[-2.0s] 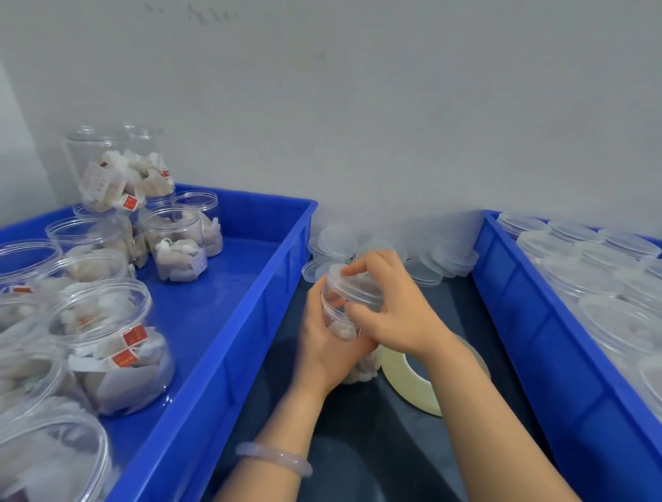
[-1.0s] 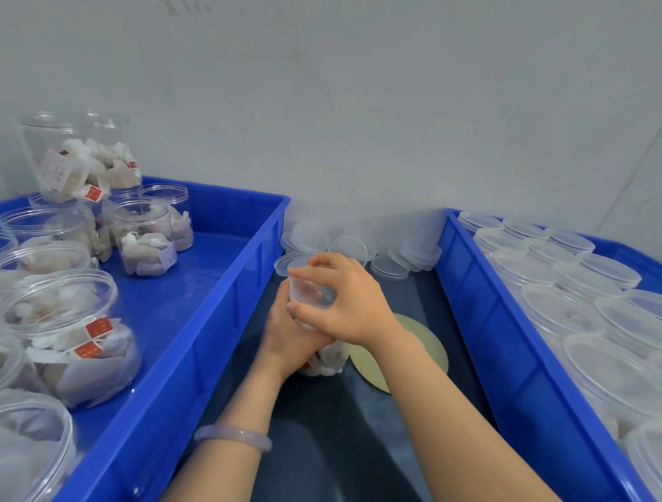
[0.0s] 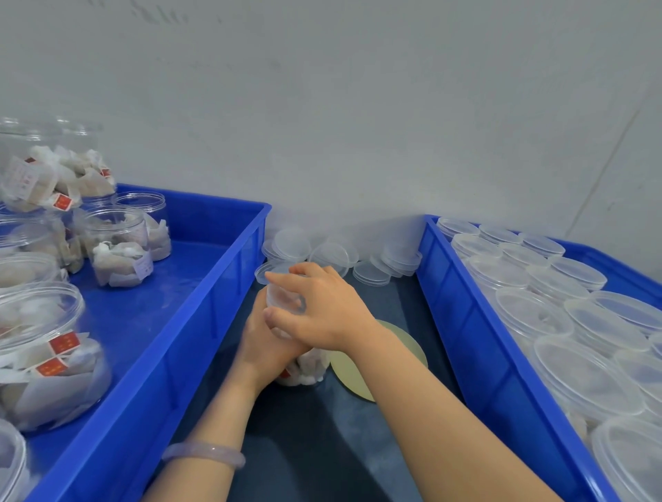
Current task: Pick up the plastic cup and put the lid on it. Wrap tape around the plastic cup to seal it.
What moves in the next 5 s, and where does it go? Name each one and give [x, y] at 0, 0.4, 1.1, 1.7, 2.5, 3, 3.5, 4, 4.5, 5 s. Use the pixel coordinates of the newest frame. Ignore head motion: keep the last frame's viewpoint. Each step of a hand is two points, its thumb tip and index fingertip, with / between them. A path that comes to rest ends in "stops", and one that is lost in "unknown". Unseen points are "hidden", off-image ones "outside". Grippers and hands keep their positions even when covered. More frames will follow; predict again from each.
clear plastic cup of tea bags: [298, 340] [296, 340] [298, 340] [298, 341] [283, 321] [289, 315] stops
translucent round plastic lid: [296, 293] [294, 294] [294, 294] [294, 298] [282, 282] [289, 279] stops
yellowish roll of clear tape: [378, 360] [378, 360] [378, 360] [378, 360] [377, 358] [363, 347] [356, 345] [356, 348] [360, 349] [359, 354]
left hand: [319, 322]/[303, 294] [323, 327]/[298, 298] [323, 334]/[311, 293] [325, 338]/[305, 302] [307, 331]/[252, 315] [369, 370]/[339, 307] [340, 352]/[334, 323] [331, 351]/[325, 348] [330, 354]/[329, 330] [318, 342]/[325, 348]
right hand: [266, 308]/[263, 270] [265, 311]/[256, 281] [260, 319]/[302, 279] [259, 314]/[279, 271] [337, 388]/[355, 356] [370, 358]/[345, 353] [364, 357]/[340, 345] [354, 361]/[331, 349] [359, 356]/[337, 350] [329, 369]/[337, 354]

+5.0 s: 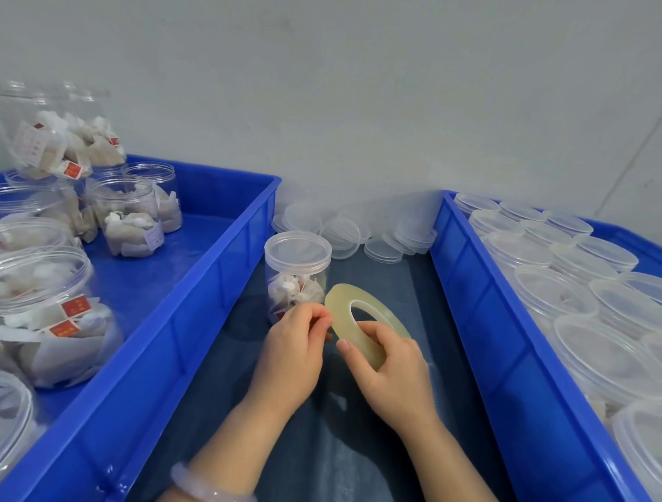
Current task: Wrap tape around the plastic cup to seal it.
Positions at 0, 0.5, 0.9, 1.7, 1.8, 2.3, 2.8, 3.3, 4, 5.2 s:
clear plastic cup of tea bags: [297, 287] [297, 287] [297, 287] [299, 286] [299, 286] [298, 287] [299, 286] [299, 289] [310, 290] [310, 291]
translucent round plastic lid: [298, 250] [298, 250] [298, 250] [299, 251] [299, 251] [299, 251] [300, 250] [298, 251] [311, 254] [310, 255]
yellowish roll of clear tape: [367, 326] [377, 329] [371, 319] [367, 278] [364, 276] [362, 270] [363, 273] [372, 282] [384, 285] [383, 273]
left hand: [326, 314]/[333, 320] [334, 333]/[332, 338] [319, 313]/[320, 323] [339, 293]/[303, 243] [335, 289]/[301, 245] [329, 286]/[299, 249] [324, 271]/[301, 247] [320, 277]/[294, 254] [344, 297]/[308, 251] [330, 278]/[305, 255]
right hand: [336, 340]/[345, 327] [343, 352]/[329, 324] [336, 322]/[323, 322] [325, 279]/[324, 286] [323, 278]/[323, 284] [320, 271]/[321, 275] [318, 268]/[327, 273] [335, 276]/[337, 263] [360, 295]/[353, 271] [349, 267]/[345, 254]

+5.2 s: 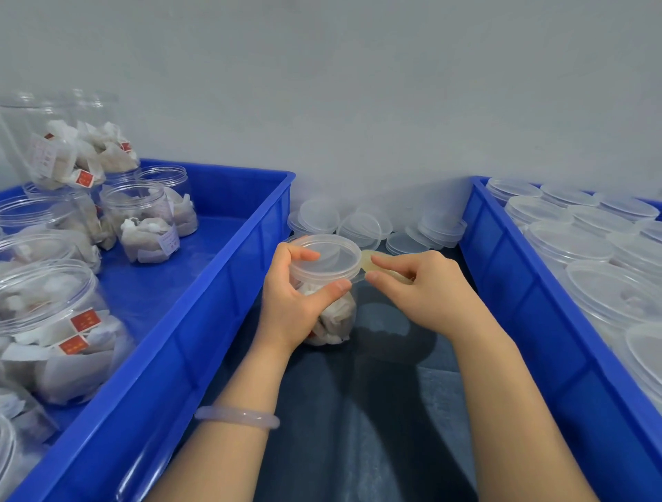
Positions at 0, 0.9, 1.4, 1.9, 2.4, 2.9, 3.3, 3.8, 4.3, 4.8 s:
clear plastic cup of tea bags: [326, 298] [326, 339] [330, 320] [323, 316] [345, 333] [344, 334] [330, 327] [323, 336] [310, 346] [309, 347]
translucent round plastic lid: [325, 258] [333, 272] [335, 252] [328, 252] [349, 265] [342, 273] [333, 270] [327, 282] [316, 286] [314, 290]
yellowish roll of clear tape: [408, 277] [436, 309] [426, 297] [425, 294] [441, 302] [415, 302] [420, 309] [397, 290] [404, 323] [394, 309]
left hand: [347, 284]/[319, 259] [341, 300]/[340, 243] [340, 270]/[330, 224] [335, 272]/[324, 223] [347, 313]/[361, 244] [396, 325]/[369, 234] [378, 315]/[369, 248] [345, 327]/[372, 261] [355, 333]/[371, 282] [366, 337]/[369, 278]
right hand: [368, 270]/[364, 255] [385, 303]/[372, 261] [371, 272]/[363, 241] [372, 287]/[362, 243] [393, 294]/[376, 238] [351, 294]/[364, 227] [366, 299]/[359, 263] [346, 307]/[346, 256] [348, 324]/[336, 280] [344, 317]/[339, 276]

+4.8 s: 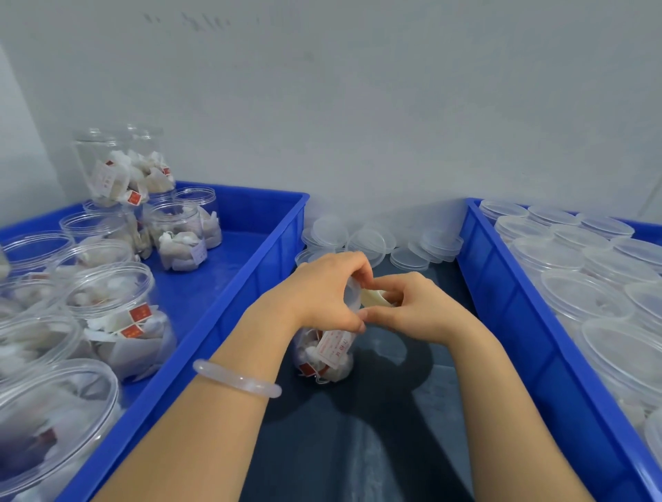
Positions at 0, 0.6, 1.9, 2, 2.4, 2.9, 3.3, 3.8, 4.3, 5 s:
clear plastic cup of tea bags: [325, 336] [323, 338] [321, 320] [320, 320] [322, 322] [321, 321] [337, 322] [337, 323] [348, 293] outside
translucent round plastic lid: [330, 289] [327, 287] [323, 280] [323, 281] [325, 283] [324, 283] [341, 285] [335, 279] [349, 250] outside
yellowish roll of clear tape: [396, 306] [393, 298] [419, 349] [419, 349] [419, 349] [419, 349] [419, 349] [419, 349] [419, 349] hidden
left hand: [372, 328]/[375, 280] [367, 312]/[360, 283] [357, 318]/[336, 226] [353, 322]/[335, 242] [350, 322]/[341, 254] [354, 323]/[344, 258] [374, 302]/[359, 266] [329, 242]/[330, 261] [327, 224]/[349, 244] outside
right hand: [354, 311]/[350, 280] [355, 305]/[357, 274] [364, 314]/[370, 273] [341, 301]/[348, 270] [361, 304]/[357, 307] [348, 292]/[350, 293] [359, 269]/[347, 270] [354, 243]/[348, 268] [378, 230]/[356, 222] outside

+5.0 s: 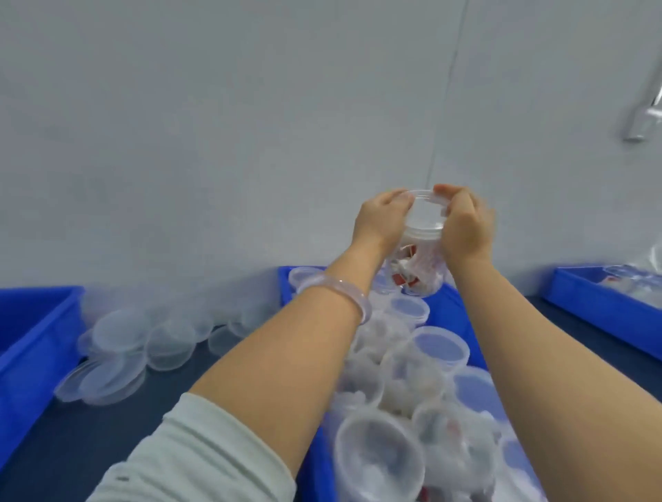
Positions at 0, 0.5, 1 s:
clear plastic cup of tea bags: [419, 252] [422, 273] [409, 294]
translucent round plastic lid: [425, 211] [426, 255] [409, 276]
left hand: [406, 199]/[415, 200] [415, 266]/[416, 246] [404, 286]/[407, 278]
right hand: [454, 202]/[429, 189] [443, 261]/[435, 247] [417, 277]/[415, 276]

